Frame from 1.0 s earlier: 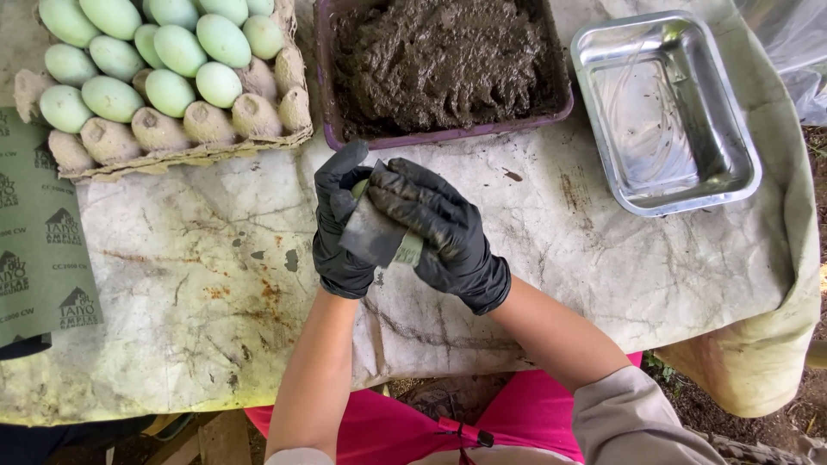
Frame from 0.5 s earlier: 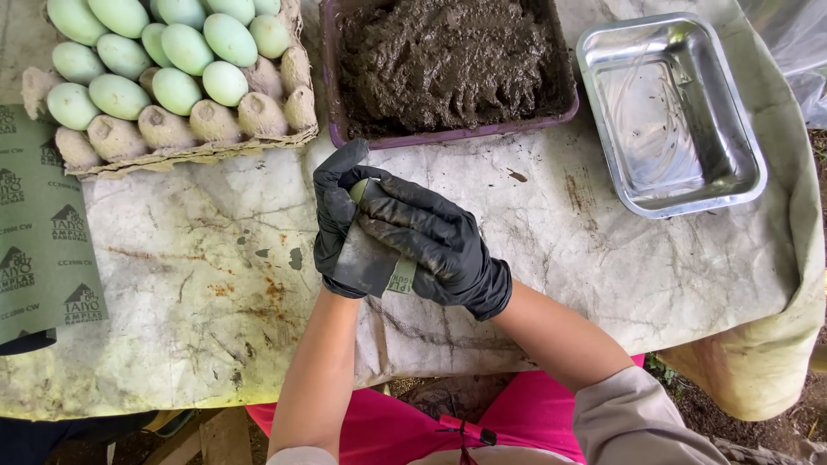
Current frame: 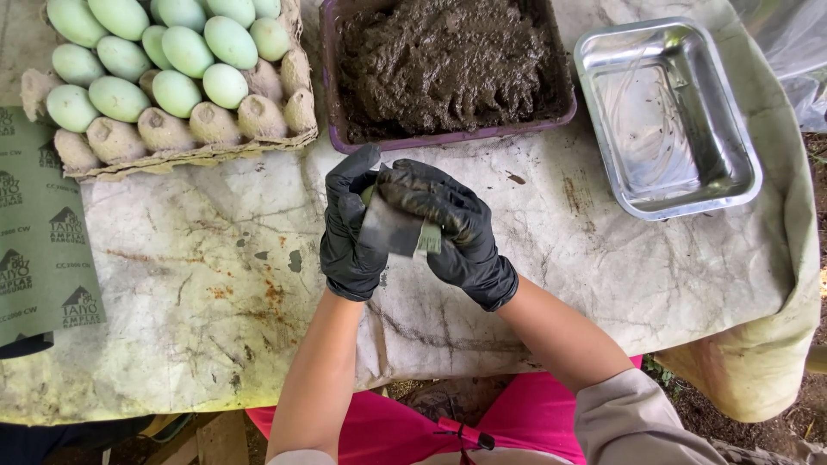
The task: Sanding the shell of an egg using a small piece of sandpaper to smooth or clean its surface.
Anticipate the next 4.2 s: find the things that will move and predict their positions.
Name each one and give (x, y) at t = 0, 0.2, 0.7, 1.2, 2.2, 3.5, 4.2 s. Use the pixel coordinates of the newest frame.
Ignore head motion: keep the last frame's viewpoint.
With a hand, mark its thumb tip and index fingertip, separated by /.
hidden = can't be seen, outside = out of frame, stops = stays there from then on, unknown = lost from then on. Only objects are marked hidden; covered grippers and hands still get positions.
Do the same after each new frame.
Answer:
pale green egg: (379, 205) (372, 203) (376, 202) (375, 203) (327, 161) (368, 185) (373, 188)
small folded piece of sandpaper: (397, 222) (381, 257) (389, 244) (391, 225) (445, 133) (399, 160) (400, 187)
left hand: (320, 199)/(357, 160) (312, 196)/(349, 158) (310, 198)/(354, 161) (305, 191)/(354, 156) (286, 176)/(318, 139) (320, 171)/(359, 147) (349, 175)/(352, 153)
right hand: (428, 244)/(397, 195) (393, 282)/(374, 234) (416, 271)/(385, 217) (423, 255)/(393, 196) (447, 152)/(441, 150) (392, 168)/(389, 142) (396, 204)/(387, 165)

